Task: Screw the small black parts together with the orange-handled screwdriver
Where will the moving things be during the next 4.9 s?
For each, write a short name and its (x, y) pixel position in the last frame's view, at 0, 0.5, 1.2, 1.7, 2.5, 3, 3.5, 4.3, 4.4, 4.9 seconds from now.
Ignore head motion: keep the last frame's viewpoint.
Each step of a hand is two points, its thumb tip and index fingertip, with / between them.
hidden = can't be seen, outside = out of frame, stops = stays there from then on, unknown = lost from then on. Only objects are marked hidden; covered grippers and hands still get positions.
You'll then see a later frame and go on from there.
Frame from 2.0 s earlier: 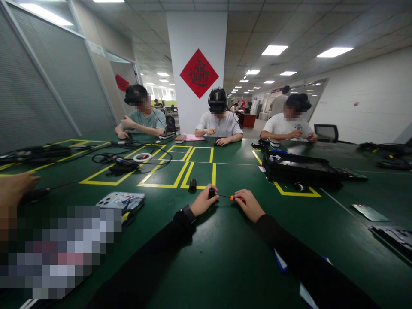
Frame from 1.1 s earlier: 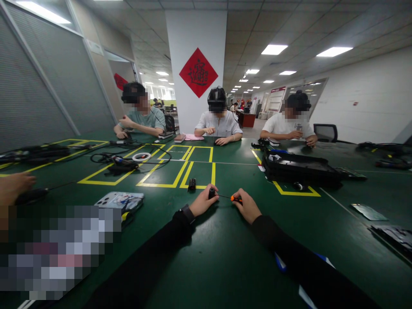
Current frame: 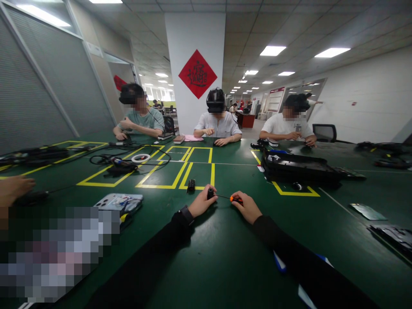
orange-handled screwdriver: (232, 198) (236, 197) (233, 201) (236, 198) (246, 189) (246, 189) (246, 189) (246, 189) (246, 189) (229, 201)
small black plastic part: (210, 194) (215, 196) (215, 196) (219, 201) (235, 201) (317, 196) (326, 196) (328, 200) stops
left hand: (217, 197)/(216, 191) (218, 201)/(219, 194) (219, 199)/(221, 192) (213, 189)/(223, 188) (214, 191)/(214, 193) (215, 198)/(213, 196) (215, 199)/(214, 198) (213, 196)/(213, 197) (211, 192)/(212, 196) (221, 201)/(226, 193)
right hand: (234, 202)/(232, 199) (239, 201)/(238, 199) (236, 204)/(234, 201) (225, 207)/(224, 191) (241, 191)/(235, 190) (310, 196)/(316, 191) (320, 200)/(327, 193) (306, 189)/(313, 181) (281, 187)/(281, 177) (234, 208)/(233, 201)

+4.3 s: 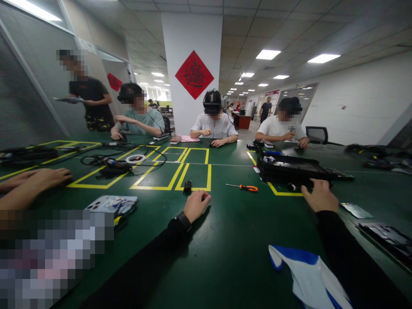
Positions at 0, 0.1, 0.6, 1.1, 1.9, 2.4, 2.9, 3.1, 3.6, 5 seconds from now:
orange-handled screwdriver: (242, 187) (242, 187) (225, 202) (226, 202) (222, 205) (222, 210) (222, 210) (222, 210) (227, 212) (226, 211)
left hand: (210, 196)/(209, 198) (208, 193)/(208, 196) (218, 202)/(222, 194) (210, 204)/(208, 197) (218, 195)/(220, 198) (225, 196)/(225, 200) (225, 196)/(225, 200) (226, 197)/(226, 200) (233, 207)/(233, 206) (233, 207)/(233, 208)
right hand: (299, 189)/(306, 182) (275, 187)/(276, 178) (230, 208)/(230, 202) (230, 210)/(234, 206) (222, 210)/(223, 206) (225, 200)/(226, 201) (227, 198)/(226, 198) (229, 198)/(227, 197) (320, 197)/(319, 195) unknown

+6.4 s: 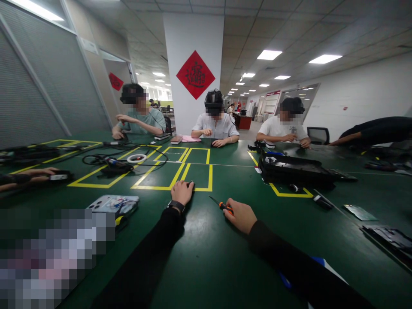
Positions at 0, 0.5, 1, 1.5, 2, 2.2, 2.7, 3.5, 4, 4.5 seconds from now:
orange-handled screwdriver: (222, 205) (224, 199) (222, 198) (225, 198) (234, 194) (231, 196) (229, 203) (227, 202) (231, 206) (230, 201)
small black plastic part: (189, 185) (202, 191) (214, 200) (220, 203) (217, 205) (220, 207) (218, 206) (219, 206) (216, 206) (211, 198)
left hand: (193, 183)/(190, 185) (203, 189)/(198, 191) (217, 200)/(215, 195) (223, 202)/(218, 196) (222, 208)/(220, 200) (223, 212)/(219, 204) (220, 215)/(220, 203) (217, 201)/(222, 196) (216, 198)/(219, 193) (209, 191)/(215, 190)
right hand: (226, 210)/(229, 209) (228, 205)/(231, 209) (223, 207)/(220, 203) (223, 209)/(222, 203) (235, 198)/(232, 204) (233, 199)/(229, 197) (227, 209)/(226, 204) (227, 205)/(226, 202) (231, 203)/(230, 207) (234, 204)/(228, 202)

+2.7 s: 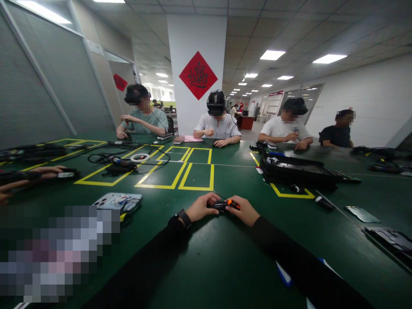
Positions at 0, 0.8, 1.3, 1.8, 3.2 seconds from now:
small black plastic part: (220, 205) (220, 205) (218, 205) (213, 197) (215, 201)
left hand: (221, 214)/(221, 202) (219, 200)/(223, 195) (217, 197)/(220, 193) (211, 190)/(217, 189) (214, 193)/(220, 194)

